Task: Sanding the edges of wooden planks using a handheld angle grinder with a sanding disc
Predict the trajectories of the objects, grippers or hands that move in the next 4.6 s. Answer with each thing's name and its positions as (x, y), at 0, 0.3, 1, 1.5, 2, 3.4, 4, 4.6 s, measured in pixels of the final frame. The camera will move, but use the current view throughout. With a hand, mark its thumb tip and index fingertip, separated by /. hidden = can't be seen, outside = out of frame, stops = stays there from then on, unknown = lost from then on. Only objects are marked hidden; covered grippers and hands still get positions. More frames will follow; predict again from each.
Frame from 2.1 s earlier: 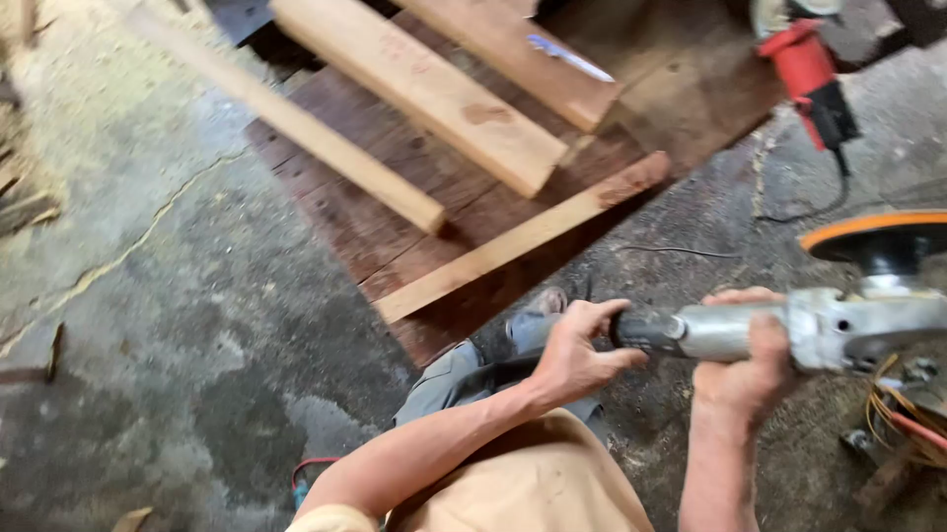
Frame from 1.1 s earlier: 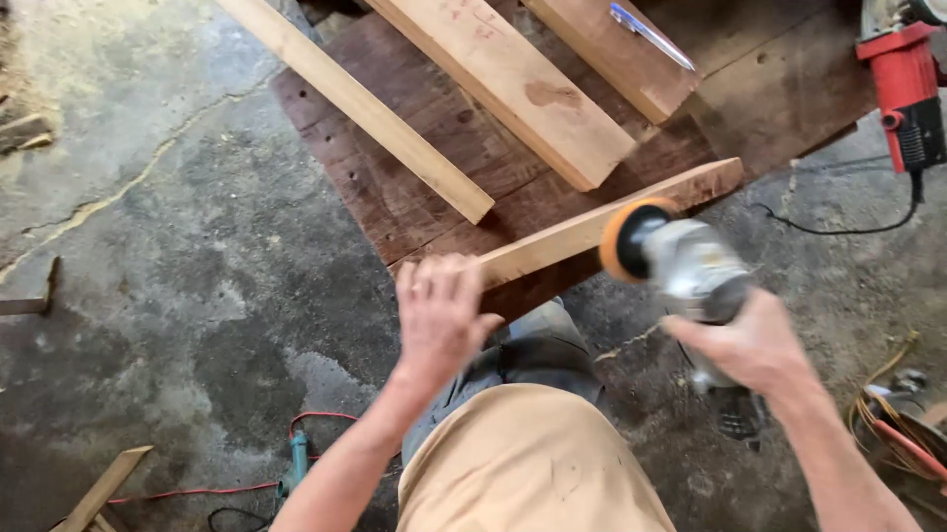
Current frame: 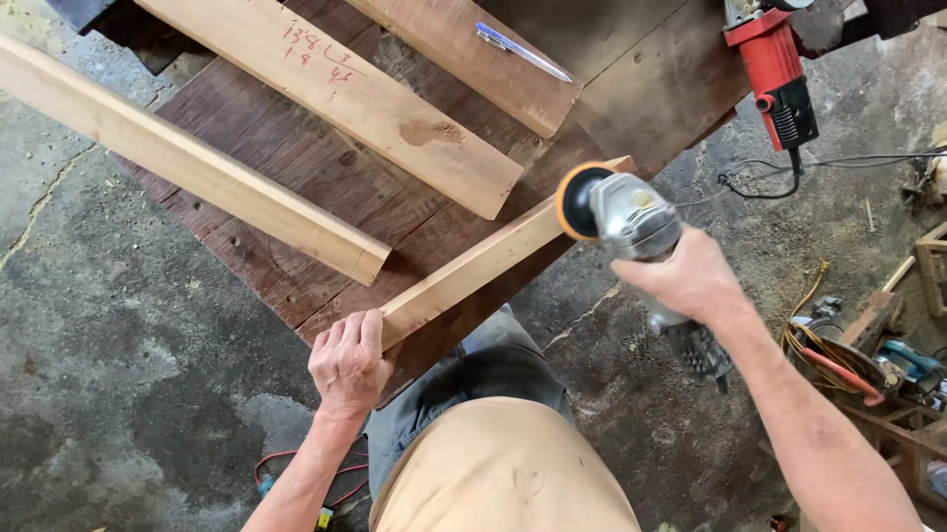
silver angle grinder with orange sanding disc: (639, 236) (634, 241) (620, 267) (658, 254) (660, 230) (690, 217) (583, 297) (431, 369)
wooden plank with dark-stained end: (496, 259) (495, 256) (501, 252) (499, 251) (501, 251) (510, 249) (522, 256) (508, 261)
left hand: (384, 333)/(374, 319) (393, 331)/(375, 318) (364, 338)/(377, 312) (366, 338)/(378, 310) (365, 336)/(379, 308) (378, 337)/(379, 315) (405, 360)/(385, 327) (401, 358)/(384, 340)
right hand: (611, 270)/(636, 252) (602, 290)/(633, 267) (606, 302)/(625, 267) (635, 291)/(662, 271) (641, 271)/(659, 258) (650, 259)/(679, 247) (563, 333)/(587, 307) (425, 415)/(465, 369)

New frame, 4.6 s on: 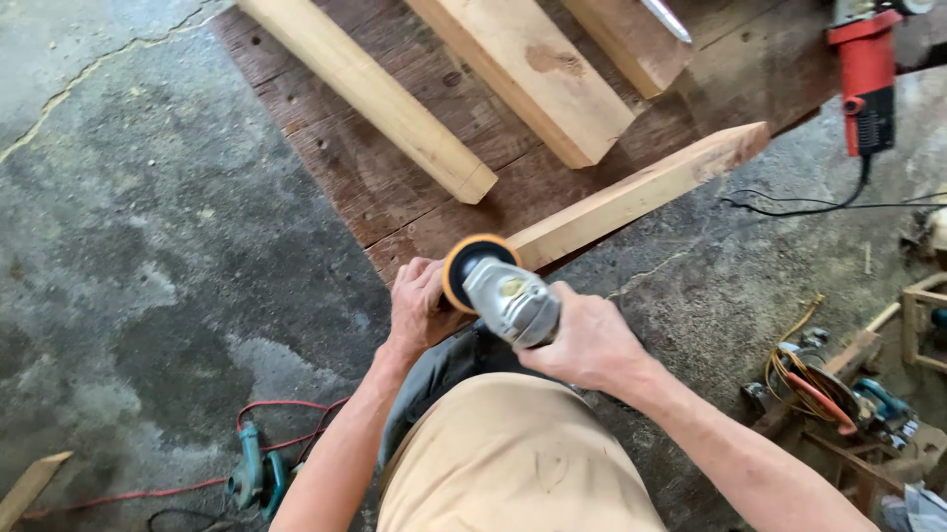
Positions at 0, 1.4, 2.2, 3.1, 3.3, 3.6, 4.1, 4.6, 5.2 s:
silver angle grinder with orange sanding disc: (515, 307) (676, 236) (604, 275) (865, 256) (838, 282) (795, 298) (586, 290) (602, 265) (779, 243)
wooden plank with dark-stained end: (599, 216) (608, 215) (610, 215) (526, 260) (521, 260) (528, 254) (506, 277) (511, 279) (523, 269)
left hand: (474, 297)/(460, 276) (475, 290)/(468, 258) (477, 298)/(465, 262) (409, 352)/(394, 324) (408, 354)/(371, 307) (428, 366)/(392, 305) (389, 382)/(380, 326) (400, 386)/(381, 328) (400, 377)/(383, 322)
right hand: (508, 350)/(546, 314) (648, 274)/(673, 253) (585, 313)/(617, 289) (822, 271)/(841, 260) (794, 305)/(812, 294) (755, 321)/(774, 308) (586, 326)/(608, 304) (604, 300)/(626, 279) (747, 266)/(758, 261)

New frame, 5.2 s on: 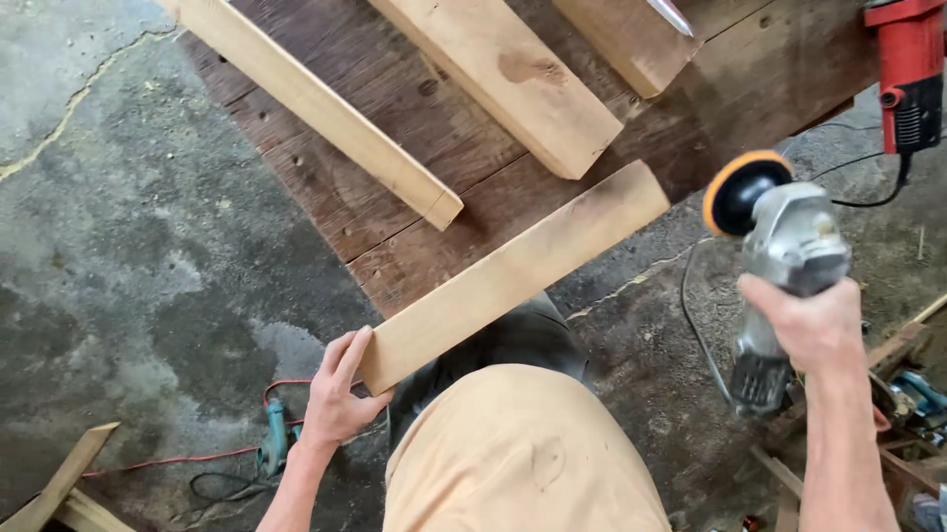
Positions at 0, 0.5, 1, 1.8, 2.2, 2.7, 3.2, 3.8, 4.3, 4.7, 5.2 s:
silver angle grinder with orange sanding disc: (784, 263) (653, 329) (451, 380) (826, 216) (850, 257) (889, 336) (814, 412) (690, 389) (554, 332) (649, 301) (614, 305)
wooden plank with dark-stained end: (515, 275) (525, 250) (533, 240) (598, 224) (675, 143) stops
wooden plank with red handwriting: (485, 56) (485, 56) (485, 56) (485, 56) (485, 56) (380, 42) (461, 349) (482, 307) (506, 302) stops
left hand: (386, 385)/(366, 333) (402, 377)/(395, 325) (402, 350)/(402, 316) (468, 343)/(480, 309) (507, 106)/(539, 52) (475, 85)/outside (453, 373)/(466, 316) (490, 333)/(480, 276) (403, 369)/(381, 303) (405, 367)/(383, 310) (403, 364)/(381, 312)
right hand: (746, 287)/(761, 280) (627, 376)/(655, 332) (468, 416)/(489, 374) (786, 240)/(801, 233) (797, 283)/(821, 271) (834, 337)/(847, 339) (762, 407)/(792, 403) (651, 411)/(666, 399) (538, 374)/(577, 352) (608, 337)/(632, 320) (573, 347)/(609, 330)

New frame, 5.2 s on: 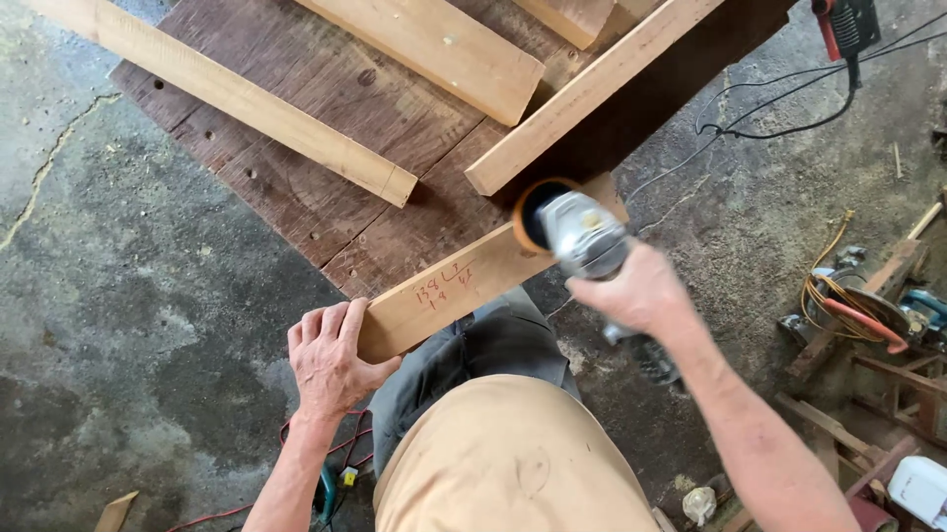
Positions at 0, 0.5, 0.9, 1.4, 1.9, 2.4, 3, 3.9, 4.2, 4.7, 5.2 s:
silver angle grinder with orange sanding disc: (589, 248) (567, 262) (653, 229) (496, 315) (568, 254) (569, 255) (494, 293) (557, 262) (612, 229) (589, 256) (440, 333)
wooden plank with red handwriting: (488, 269) (491, 269) (528, 239) (539, 227) (537, 229) (539, 229) (539, 225) (539, 229) (540, 231) (531, 225) (526, 213)
left hand: (397, 355)/(364, 305) (397, 354)/(367, 302) (438, 336)/(404, 278) (417, 347)/(372, 294) (414, 343)/(378, 299) (414, 342)/(379, 297) (414, 340)/(378, 296) (417, 340)/(381, 296) (416, 340)/(379, 295) stops
right hand: (556, 297)/(590, 276) (549, 303)/(581, 279) (621, 264)/(642, 253) (491, 358)/(527, 321) (538, 308)/(575, 294) (542, 305)/(572, 280) (476, 337)/(516, 302) (532, 306)/(568, 278) (578, 277)/(607, 262) (561, 304)/(591, 285) (442, 375)/(478, 326)

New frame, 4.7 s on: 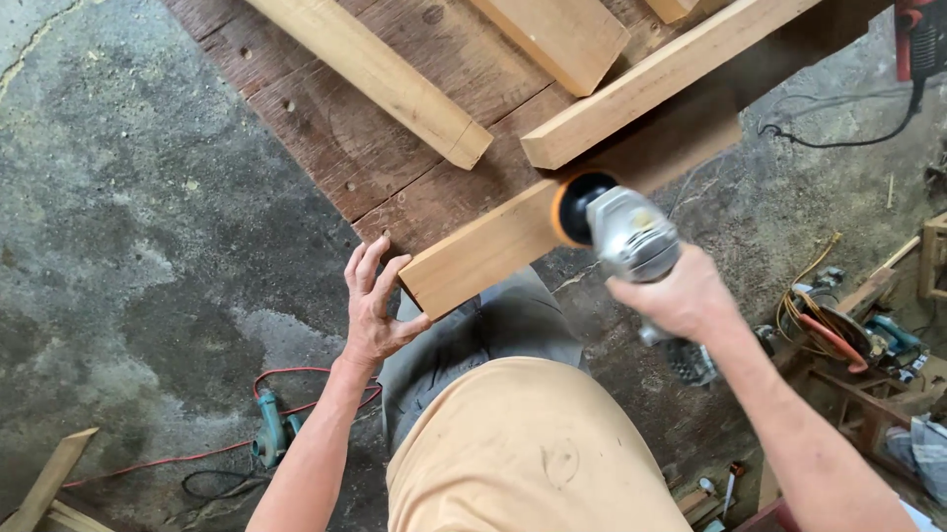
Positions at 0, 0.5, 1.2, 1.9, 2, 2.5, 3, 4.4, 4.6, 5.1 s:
silver angle grinder with orange sanding disc: (639, 248) (474, 308) (472, 320) (663, 220) (696, 204) (810, 221) (777, 296) (747, 317) (758, 327) (737, 323)
wooden plank with red handwriting: (574, 207) (571, 196) (571, 200) (571, 212) (572, 209) (548, 228) (448, 282) (484, 264) (464, 285) (464, 258)
left hand: (440, 311)/(407, 259) (441, 312)/(406, 258) (439, 324)/(407, 274) (441, 328)/(407, 272) (432, 317)/(405, 274) (412, 348)/(391, 288) (304, 394)/(278, 334) (352, 385)/(365, 361) (300, 378)/(336, 366) (250, 340)/(323, 346)
right hand: (605, 294)/(634, 277) (476, 352)/(513, 306) (482, 364)/(515, 320) (625, 274)/(649, 257) (668, 245)/(678, 234) (773, 245)/(779, 229) (741, 312)/(751, 306) (708, 332)/(723, 327) (716, 341)/(731, 335) (700, 341)/(715, 332)

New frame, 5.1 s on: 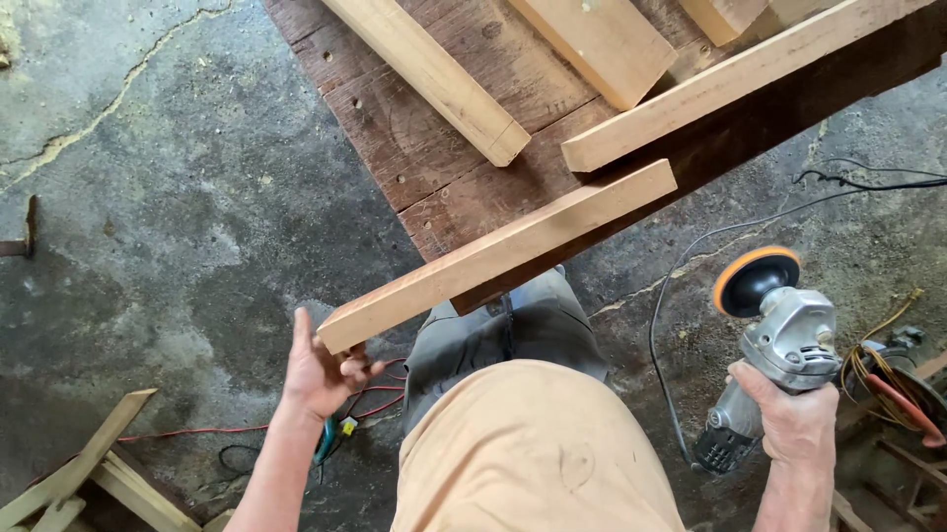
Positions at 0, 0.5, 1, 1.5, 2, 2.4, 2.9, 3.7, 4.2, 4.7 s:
silver angle grinder with orange sanding disc: (778, 352) (765, 352) (776, 363) (803, 357) (820, 324) (871, 319) (888, 258) (854, 282) (838, 322) (825, 349)
wooden plank with red handwriting: (500, 259) (498, 258) (414, 178) (386, 60) stops
plain wooden plank with small pale spot: (577, 21) (577, 21) (577, 21) (577, 21) outside outside hidden outside (689, 175) (590, 225)
left hand: (299, 309)/(361, 324) (483, 324)/(447, 257) (394, 187)/(433, 154) (343, 49)/(346, 23) (497, 17)/outside outside unknown
right hand: (735, 366)/(753, 359) (726, 362)/(742, 358) (741, 375)/(754, 378) (762, 370)/(776, 373) (783, 335)/(792, 345) (829, 322)/(845, 330) (836, 270)/(856, 261) (806, 290)/(825, 314) (795, 324)/(810, 324) (786, 349)/(796, 353)

